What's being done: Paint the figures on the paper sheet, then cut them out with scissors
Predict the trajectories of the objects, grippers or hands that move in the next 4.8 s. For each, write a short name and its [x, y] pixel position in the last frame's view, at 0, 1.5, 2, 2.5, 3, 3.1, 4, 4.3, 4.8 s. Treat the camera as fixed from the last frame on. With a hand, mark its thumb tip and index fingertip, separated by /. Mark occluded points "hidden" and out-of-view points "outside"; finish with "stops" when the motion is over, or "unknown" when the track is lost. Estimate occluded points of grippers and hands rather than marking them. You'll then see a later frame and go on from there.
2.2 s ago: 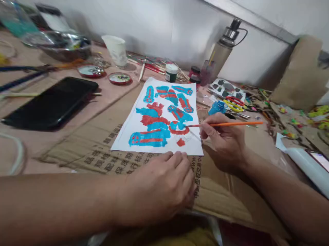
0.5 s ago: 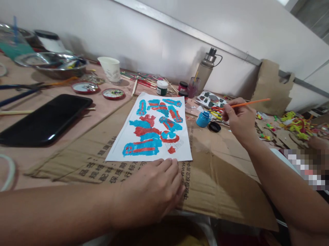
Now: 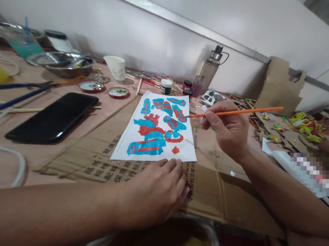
orange paintbrush: [231, 113] [208, 129] [206, 130] [204, 127] [203, 126] [204, 126] [205, 124] [207, 122] [204, 121]
right hand: [205, 111]/[206, 120] [190, 130]/[190, 134] [189, 132]/[190, 138] [190, 130]/[191, 135] [189, 129]/[191, 134] [189, 129]/[191, 133] [190, 126]/[193, 131] [192, 123]/[196, 129] [191, 122]/[195, 125]

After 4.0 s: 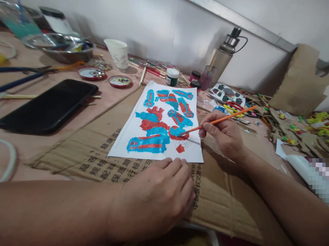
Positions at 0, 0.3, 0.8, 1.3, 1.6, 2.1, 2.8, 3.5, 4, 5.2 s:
orange paintbrush: [217, 122] [221, 119] [217, 119] [222, 117] [215, 120] [216, 121] [218, 120] [221, 119] [223, 119] [230, 131]
right hand: [199, 123]/[202, 129] [204, 120]/[206, 127] [202, 119]/[205, 122] [205, 119]/[206, 122] [198, 120]/[202, 124] [199, 122]/[203, 126] [200, 121]/[204, 127] [203, 119]/[205, 124] [205, 120]/[207, 127] [201, 131]/[203, 140]

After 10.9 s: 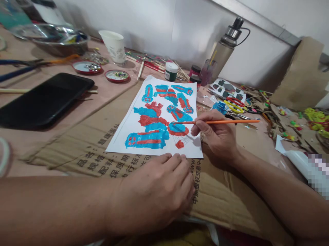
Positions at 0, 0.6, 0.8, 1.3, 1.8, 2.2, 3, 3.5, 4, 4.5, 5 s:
orange paintbrush: [218, 122] [214, 120] [213, 121] [214, 120] [228, 119] [232, 119] [235, 121] [221, 126] [220, 125] [222, 124] [230, 119]
right hand: [195, 122]/[196, 129] [196, 119]/[196, 126] [194, 120]/[195, 128] [196, 120]/[197, 127] [205, 118]/[206, 127] [206, 118]/[208, 128] [209, 120]/[209, 128] [197, 127]/[200, 133] [198, 126]/[199, 133] [200, 125]/[200, 132] [208, 118]/[208, 126]

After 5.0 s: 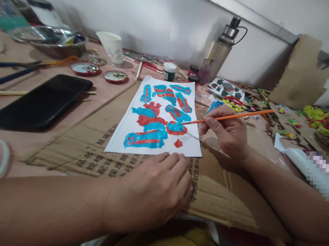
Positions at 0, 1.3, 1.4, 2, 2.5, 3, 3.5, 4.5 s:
orange paintbrush: [226, 118] [225, 119] [230, 116] [220, 129] [222, 127] [217, 127] [216, 127] [292, 109]
right hand: [205, 117]/[206, 124] [200, 119]/[204, 129] [204, 117]/[207, 126] [199, 130]/[200, 137] [200, 130]/[202, 137] [198, 129]/[199, 135] [197, 129]/[199, 135] [269, 100]/[266, 109]

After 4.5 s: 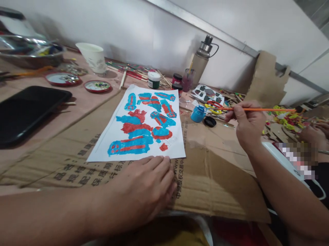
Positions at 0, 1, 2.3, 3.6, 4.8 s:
orange paintbrush: [250, 109] [208, 126] [195, 131] [199, 129] [198, 128]
right hand: [233, 104]/[234, 111] [187, 129]/[189, 135] [179, 133]/[181, 139] [185, 131]/[188, 136] [182, 131]/[184, 137]

